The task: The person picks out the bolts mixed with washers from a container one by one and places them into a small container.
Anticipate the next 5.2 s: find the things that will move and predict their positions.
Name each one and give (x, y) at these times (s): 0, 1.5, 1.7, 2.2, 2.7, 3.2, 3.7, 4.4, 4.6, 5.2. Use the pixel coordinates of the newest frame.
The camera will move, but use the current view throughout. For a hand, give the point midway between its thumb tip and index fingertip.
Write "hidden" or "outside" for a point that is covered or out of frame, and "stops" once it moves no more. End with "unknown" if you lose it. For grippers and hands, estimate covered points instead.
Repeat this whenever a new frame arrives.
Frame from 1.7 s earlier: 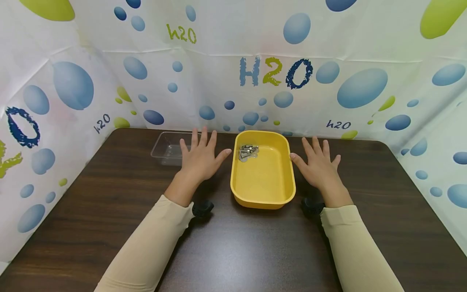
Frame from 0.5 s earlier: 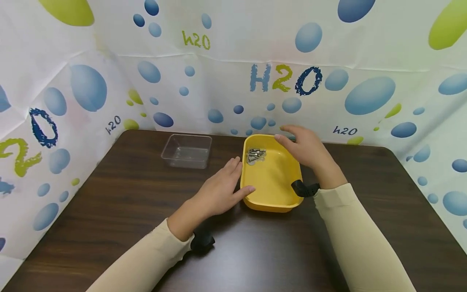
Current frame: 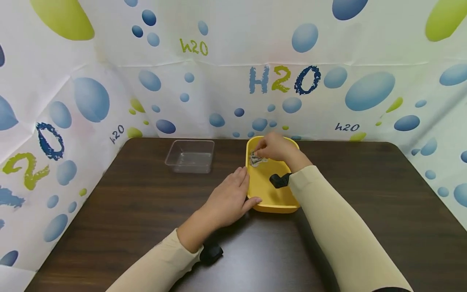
silver bolt: hidden hidden hidden (245, 153) (232, 138) (201, 136) (172, 145) (173, 160) stops
left hand: (248, 186) (249, 187) (248, 186) (230, 169) (192, 150) (176, 150) (173, 154) stops
right hand: (250, 154) (249, 163) (250, 162) (249, 157) (237, 141) (210, 137) (184, 146) (182, 162) stops

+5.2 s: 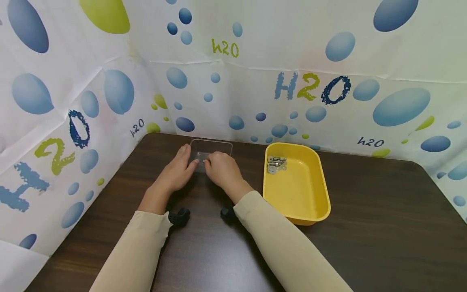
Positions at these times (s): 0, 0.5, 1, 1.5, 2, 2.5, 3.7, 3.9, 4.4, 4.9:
right hand: (201, 162) (201, 162) (201, 162) (201, 163) (202, 154) (243, 128) (266, 157) (265, 161) (264, 166) (266, 166)

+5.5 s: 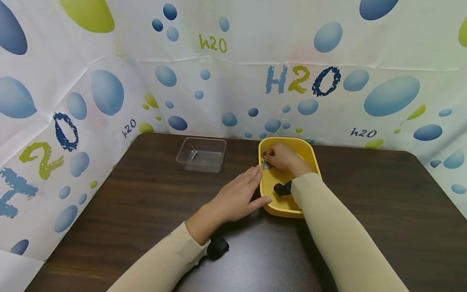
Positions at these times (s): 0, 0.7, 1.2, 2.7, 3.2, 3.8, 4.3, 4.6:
silver bolt: hidden hidden hidden (253, 133) (227, 139) (211, 151) (208, 159) (208, 162)
right hand: (261, 160) (260, 159) (258, 160) (250, 137) (225, 143) (208, 152) (204, 160) (204, 163)

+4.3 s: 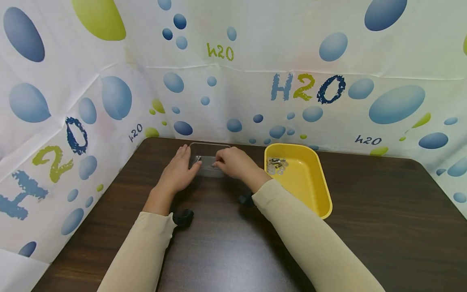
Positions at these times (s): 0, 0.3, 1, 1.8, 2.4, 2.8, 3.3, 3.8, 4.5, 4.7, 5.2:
right hand: (209, 165) (209, 168) (210, 169) (210, 168) (209, 168) (210, 158) (241, 136) (266, 141) (269, 159) (267, 162) (263, 165)

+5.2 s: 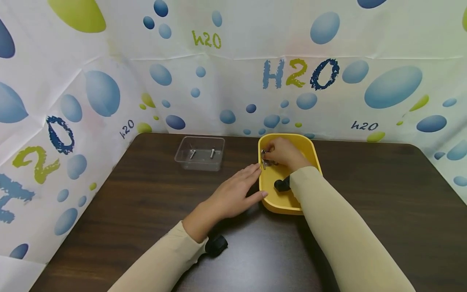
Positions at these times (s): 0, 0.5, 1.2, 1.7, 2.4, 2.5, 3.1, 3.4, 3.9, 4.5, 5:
silver bolt: hidden hidden hidden (265, 148) (266, 141) (266, 142) (261, 139) (259, 135) (250, 135) (225, 138) (209, 151)
right hand: (258, 156) (259, 156) (259, 147) (260, 146) (261, 142) (260, 143) (256, 140) (252, 136) (243, 134) (219, 139) (203, 152)

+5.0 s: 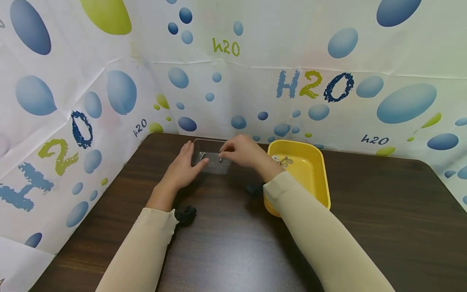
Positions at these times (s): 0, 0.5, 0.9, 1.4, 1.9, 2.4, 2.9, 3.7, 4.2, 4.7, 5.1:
silver bolt: (220, 155) (220, 162) (220, 165) (221, 165) (221, 165) (221, 165) (222, 164) (227, 158) stops
right hand: (214, 156) (214, 164) (214, 166) (214, 167) (214, 167) (214, 167) (215, 162) (258, 137) (267, 151) (270, 158) (269, 162)

